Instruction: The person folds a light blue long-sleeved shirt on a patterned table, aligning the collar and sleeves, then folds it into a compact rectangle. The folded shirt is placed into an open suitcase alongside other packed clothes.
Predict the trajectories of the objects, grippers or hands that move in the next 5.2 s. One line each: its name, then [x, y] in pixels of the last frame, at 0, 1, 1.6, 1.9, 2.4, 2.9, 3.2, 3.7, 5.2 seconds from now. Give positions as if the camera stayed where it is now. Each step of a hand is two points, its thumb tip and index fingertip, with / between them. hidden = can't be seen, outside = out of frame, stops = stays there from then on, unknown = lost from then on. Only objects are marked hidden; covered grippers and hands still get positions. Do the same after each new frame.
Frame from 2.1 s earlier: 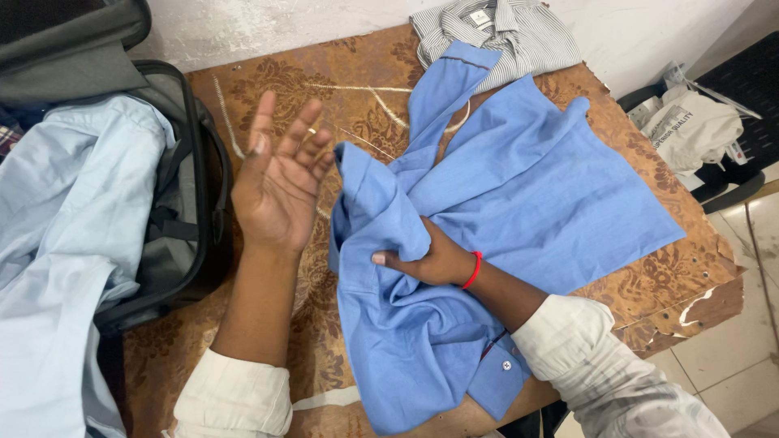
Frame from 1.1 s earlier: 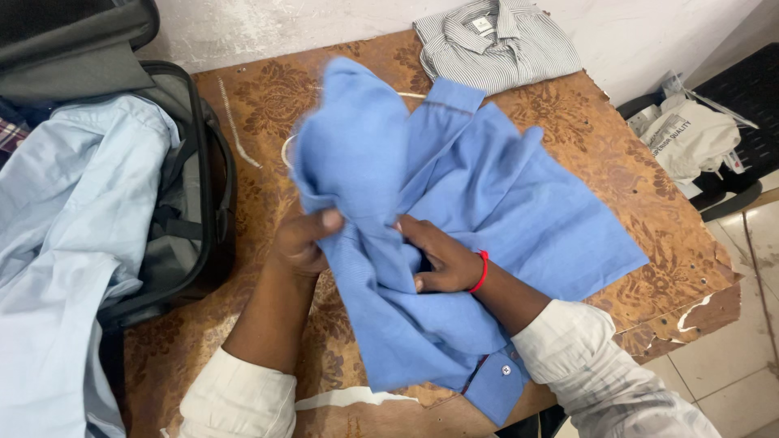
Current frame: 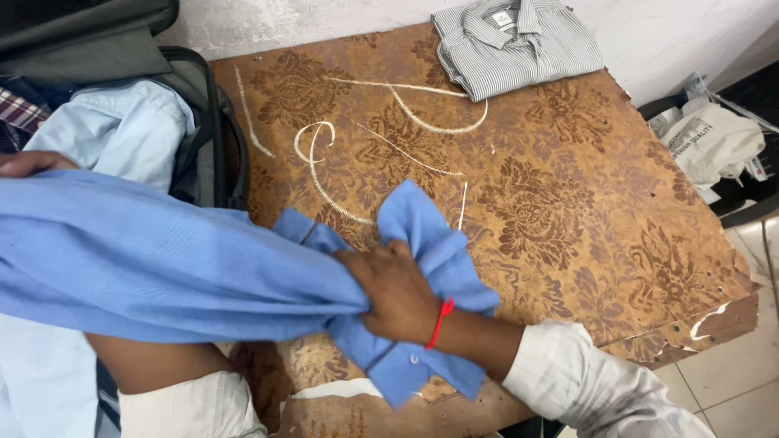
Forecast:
blue long-sleeved shirt: [231, 270] [266, 218] [318, 255] [358, 222] [335, 247] [388, 264] [381, 263] [355, 264] [367, 280]
left hand: outside [50, 138]/[91, 114] [287, 178]/[293, 183] [297, 147]/[296, 154] [253, 72]/[254, 78] [423, 186]/[391, 154] [349, 248]/[339, 219] [329, 395]/[323, 328] [350, 399]/[300, 308]
right hand: [362, 310]/[339, 253] [510, 150]/[519, 120] [417, 240]/[378, 231] [399, 285]/[344, 249] [397, 409]/[360, 343] [398, 397]/[392, 390] [389, 333]/[354, 318] [392, 242]/[359, 235] [440, 182]/[480, 153]

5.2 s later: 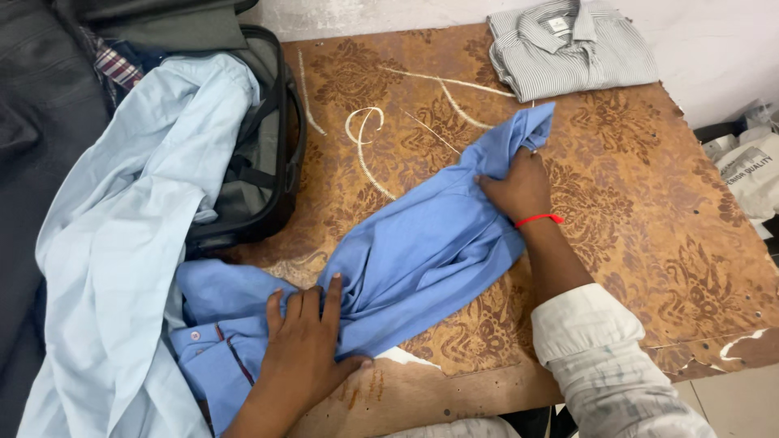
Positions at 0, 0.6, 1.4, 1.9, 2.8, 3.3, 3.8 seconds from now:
blue long-sleeved shirt: [396, 262] [434, 245] [236, 302] [82, 317] [99, 263] [32, 265] [48, 276]
left hand: [367, 365]/[333, 273] [342, 410]/[329, 315] outside outside outside [162, 118]/[48, 76] [241, 175]/[205, 90]
right hand: [477, 181]/[520, 157] [525, 124]/[519, 95] [342, 60]/[305, 49] [260, 80]/[255, 71] [397, 144]/[396, 145] [449, 145]/[447, 141] [429, 158]/[429, 149]

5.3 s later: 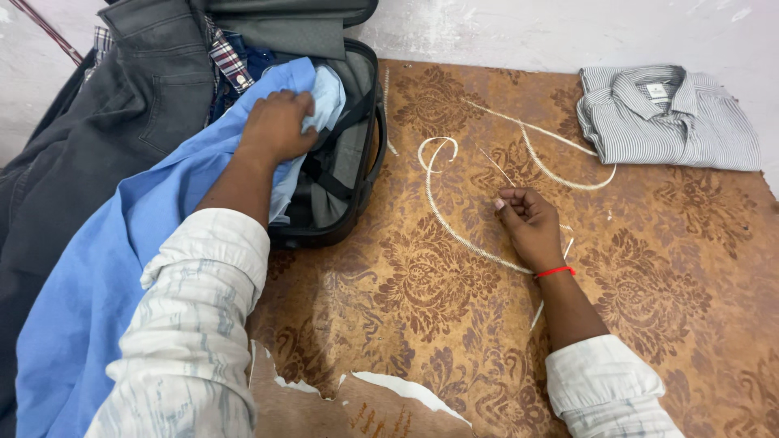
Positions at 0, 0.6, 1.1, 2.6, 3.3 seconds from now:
blue long-sleeved shirt: [140, 219] [137, 226] [140, 231] [155, 259] [160, 273]
left hand: [310, 135]/[309, 118] [306, 152]/[302, 108] [313, 162]/[296, 109] [177, 250]/[167, 201] [215, 351]/[138, 314]
right hand: [499, 204]/[501, 195] [500, 203]/[501, 195] [518, 203]/[516, 194] [508, 203]/[508, 196] [506, 203]/[506, 195]

